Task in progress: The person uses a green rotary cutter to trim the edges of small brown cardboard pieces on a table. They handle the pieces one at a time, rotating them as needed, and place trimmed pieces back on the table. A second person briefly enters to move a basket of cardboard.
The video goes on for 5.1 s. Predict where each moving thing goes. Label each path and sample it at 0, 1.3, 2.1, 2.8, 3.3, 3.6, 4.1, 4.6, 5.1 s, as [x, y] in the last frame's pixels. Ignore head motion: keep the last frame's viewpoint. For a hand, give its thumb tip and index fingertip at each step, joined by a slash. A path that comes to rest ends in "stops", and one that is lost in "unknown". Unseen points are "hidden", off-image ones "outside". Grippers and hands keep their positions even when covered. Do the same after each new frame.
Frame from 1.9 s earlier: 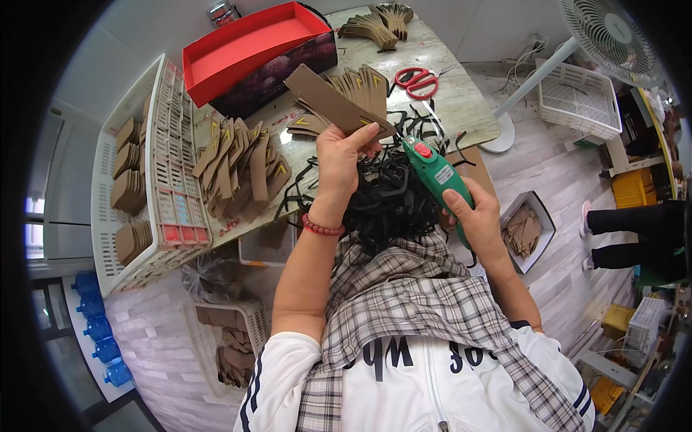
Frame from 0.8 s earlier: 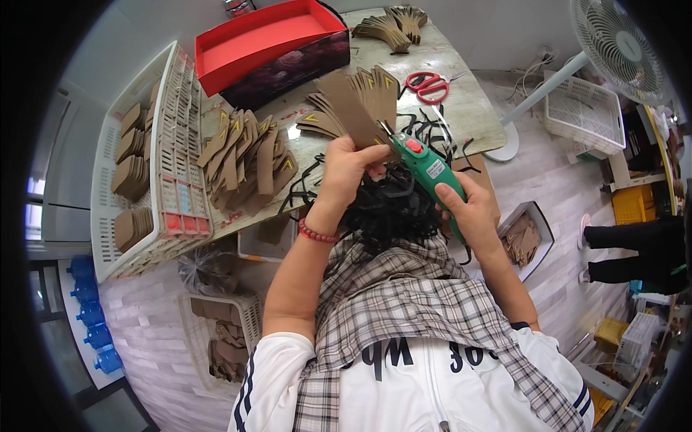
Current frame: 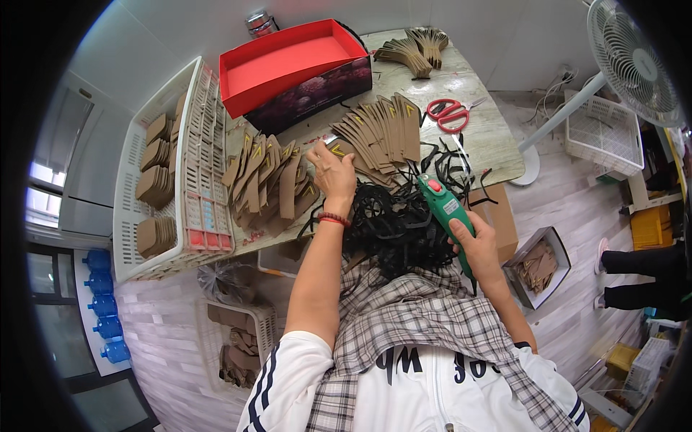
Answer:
green electric cutter: [447, 210] [443, 200] [448, 198] [452, 195] [457, 200] [454, 207] [444, 210] [446, 211] [447, 202]
brown cardboard piece with yellow V: [348, 158] [400, 173] [392, 170] [398, 181] [334, 136] [400, 147] [358, 131] [367, 131] [386, 141]
left hand: [352, 154]/[324, 145] [383, 150]/[383, 150] [388, 148]/[392, 146] [402, 160]/[406, 161] [334, 142]/[336, 141] [386, 169]/[388, 166] [387, 159]/[387, 152] [392, 164]/[392, 157] [403, 175]/[403, 168]

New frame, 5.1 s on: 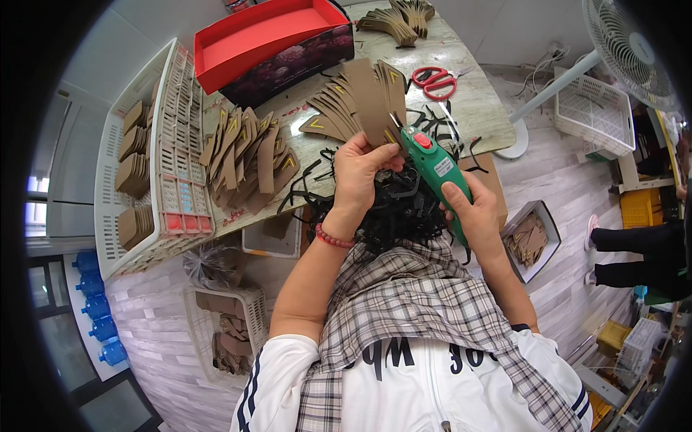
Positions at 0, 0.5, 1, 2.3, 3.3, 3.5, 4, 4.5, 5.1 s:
brown cardboard piece with yellow V: [370, 103] [231, 126] [231, 126] [231, 126] [231, 126] [231, 126] [231, 126] hidden hidden
brown cardboard piece with yellow V: hidden [327, 131] [325, 122] [395, 141] [384, 137] [385, 141] [373, 140] [243, 123] [232, 128]
left hand: [389, 141]/[389, 133] [324, 129]/[311, 137] [306, 112]/[303, 118] [381, 122]/[379, 120] [383, 121]/[387, 120] [388, 126]/[392, 127] [380, 125]/[378, 126] [253, 94]/[245, 89] [313, 115]/[276, 99]

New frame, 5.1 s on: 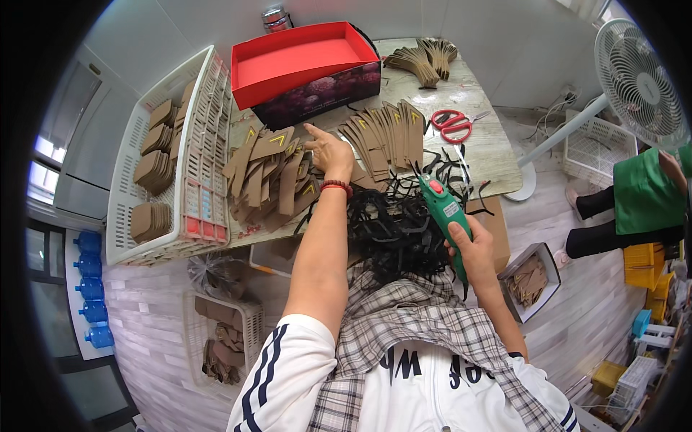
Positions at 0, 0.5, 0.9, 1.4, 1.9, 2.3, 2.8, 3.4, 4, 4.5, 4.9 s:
green electric cutter: [447, 212] [439, 203] [435, 203] [441, 203] [442, 207] [443, 206] [447, 203] [449, 206] stops
brown cardboard piece with yellow V: hidden [348, 137] [387, 161] [404, 172] [405, 173] [406, 176] [412, 179] [398, 171] [399, 180] [278, 131] [259, 148]
left hand: [335, 145]/[302, 126] [340, 127]/[341, 130] [375, 143]/[370, 142] [394, 154]/[389, 152] [394, 156]/[390, 155] [397, 158]/[393, 156] [405, 161]/[400, 160] [396, 156]/[398, 151] [402, 164]/[406, 162] [276, 112]/[276, 106] [346, 170]/[334, 157]
right hand: [453, 223]/[449, 222] [443, 216]/[441, 215] [439, 218]/[439, 214] [445, 217]/[443, 212] [447, 220]/[445, 216] [447, 220]/[446, 216] [448, 219]/[448, 215] [452, 221]/[450, 218] stops

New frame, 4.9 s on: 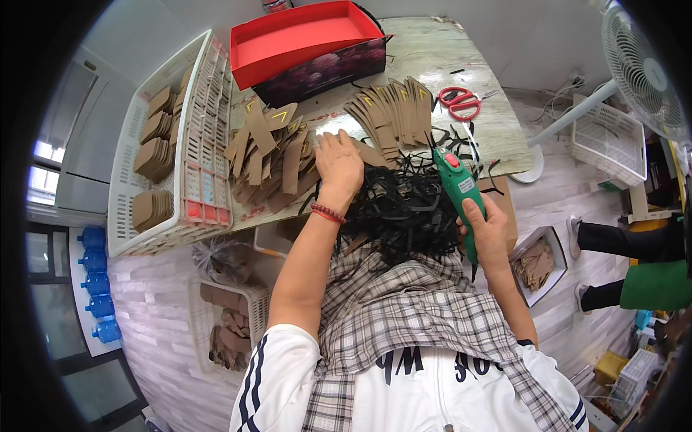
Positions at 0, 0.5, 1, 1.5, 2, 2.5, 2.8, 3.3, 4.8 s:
green electric cutter: [461, 187] [456, 188] [446, 178] [453, 183] [457, 181] [457, 184] [459, 184] [463, 184] [459, 194]
brown cardboard piece with yellow V: [363, 152] [375, 152] [389, 126] [416, 144] [421, 158] [406, 145] [408, 151] [404, 162] [371, 122]
left hand: [352, 148]/[339, 135] [359, 147]/[347, 131] [370, 109]/[367, 105] [397, 119]/[396, 118] [407, 135]/[409, 137] [404, 127]/[407, 125] [411, 134]/[414, 134] [416, 146]/[416, 146] [405, 144]/[407, 144]
right hand: [466, 199]/[462, 200] [460, 202]/[457, 199] [451, 196]/[451, 188] [457, 199]/[457, 192] [460, 197]/[459, 190] [462, 199]/[459, 196] [465, 200]/[460, 195] [469, 200]/[465, 192] [463, 209]/[461, 204]

